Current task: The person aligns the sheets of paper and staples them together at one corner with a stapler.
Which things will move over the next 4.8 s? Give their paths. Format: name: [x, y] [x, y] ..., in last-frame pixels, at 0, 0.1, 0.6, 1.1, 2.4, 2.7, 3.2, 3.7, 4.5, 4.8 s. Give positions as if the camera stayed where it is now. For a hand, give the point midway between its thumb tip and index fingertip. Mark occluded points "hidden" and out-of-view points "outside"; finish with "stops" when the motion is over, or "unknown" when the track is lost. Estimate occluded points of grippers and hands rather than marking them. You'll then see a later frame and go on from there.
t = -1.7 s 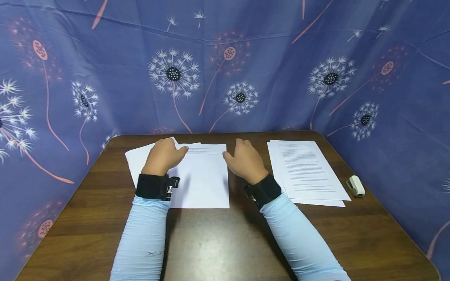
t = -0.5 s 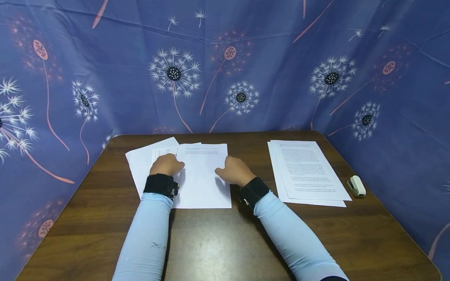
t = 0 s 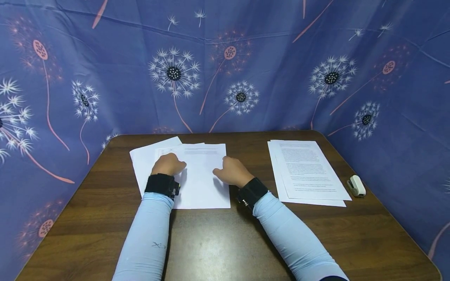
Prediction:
white sheet with a few lines of text: [201, 174] [201, 174] [200, 174] [201, 173] [210, 156] [215, 152] [234, 177] [239, 203] [242, 214] [244, 215]
left hand: [182, 165] [182, 165] [176, 164] [177, 164] [184, 147] [190, 147] [207, 174] [211, 198] [213, 207] [215, 207]
right hand: [222, 166] [222, 166] [221, 165] [226, 162] [241, 143] [247, 138] [264, 158] [268, 182] [271, 194] [273, 195]

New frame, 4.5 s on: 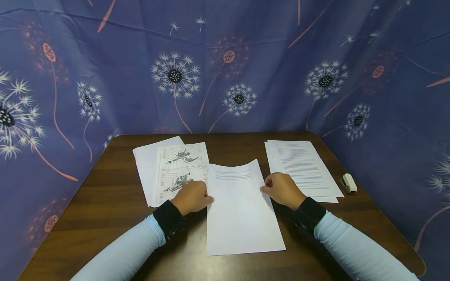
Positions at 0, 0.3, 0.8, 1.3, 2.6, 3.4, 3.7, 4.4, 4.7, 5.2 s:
white sheet with a few lines of text: [240, 205] [242, 206] [243, 207] [244, 209] [247, 196] stops
left hand: [212, 203] [214, 203] [214, 203] [213, 203] [264, 175] [302, 176] [302, 174] [300, 181] [300, 181] [298, 177]
right hand: [268, 191] [270, 192] [271, 192] [271, 192] [305, 167] [323, 168] stops

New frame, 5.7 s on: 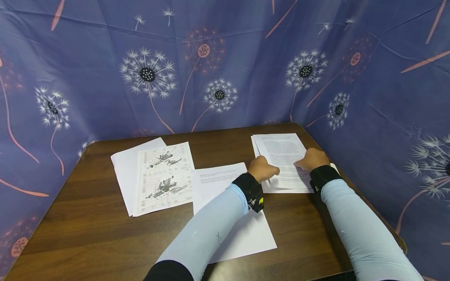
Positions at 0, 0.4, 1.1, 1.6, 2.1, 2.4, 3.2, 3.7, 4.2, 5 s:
white sheet full of printed text: [287, 160] [286, 160] [279, 153] [265, 146] [254, 146] [244, 151] [225, 177] [225, 194] [224, 204] [223, 210]
left hand: [278, 172] [274, 170] [257, 150] [240, 144] [227, 144] [217, 152] [198, 184] [200, 207] [201, 217] [200, 225]
right hand: [308, 162] [308, 162] [310, 146] [298, 137] [288, 134] [281, 138] [263, 166] [260, 182] [261, 191] [261, 200]

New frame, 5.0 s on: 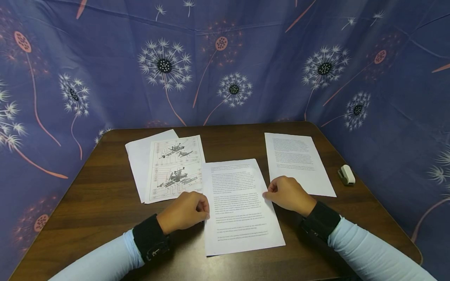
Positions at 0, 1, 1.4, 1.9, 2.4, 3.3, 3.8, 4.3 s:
white sheet full of printed text: [239, 204] [238, 205] [240, 206] [215, 216] stops
left hand: [210, 218] [211, 219] [214, 220] [207, 208] [185, 181] [159, 172] stops
right hand: [272, 197] [273, 198] [275, 198] [273, 192] [244, 172] [208, 160] [203, 160] [198, 161]

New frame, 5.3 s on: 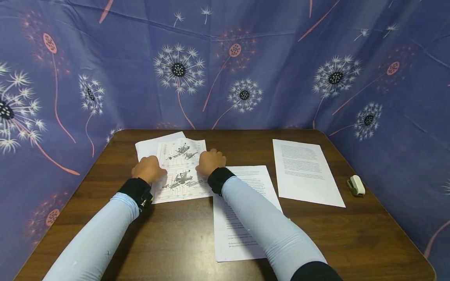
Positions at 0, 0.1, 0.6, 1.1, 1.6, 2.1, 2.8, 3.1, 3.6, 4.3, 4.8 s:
sheet with machine diagrams: [182, 168] [182, 167] [178, 166] [177, 165] [182, 163] [202, 158] [229, 170] [239, 180] [246, 198] [250, 207] [251, 208]
left hand: [162, 172] [162, 172] [155, 167] [154, 160] [157, 159] [174, 155] [198, 166] [209, 176] [215, 192] [219, 203] [219, 205]
right hand: [204, 167] [204, 166] [206, 158] [207, 153] [214, 151] [233, 146] [262, 160] [273, 169] [279, 185] [281, 195] [282, 196]

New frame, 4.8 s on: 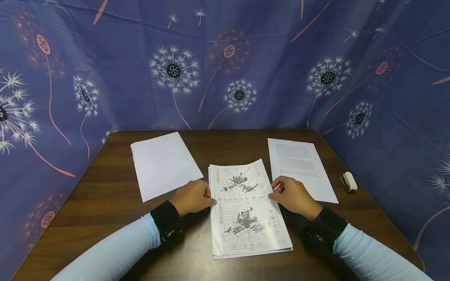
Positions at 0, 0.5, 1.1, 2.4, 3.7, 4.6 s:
sheet with machine diagrams: [246, 205] [245, 206] [246, 206] [236, 210] stops
left hand: [215, 204] [214, 204] [214, 205] [174, 177] [142, 169] [145, 169]
right hand: [277, 194] [276, 196] [276, 199] [232, 170] [188, 165] [187, 165]

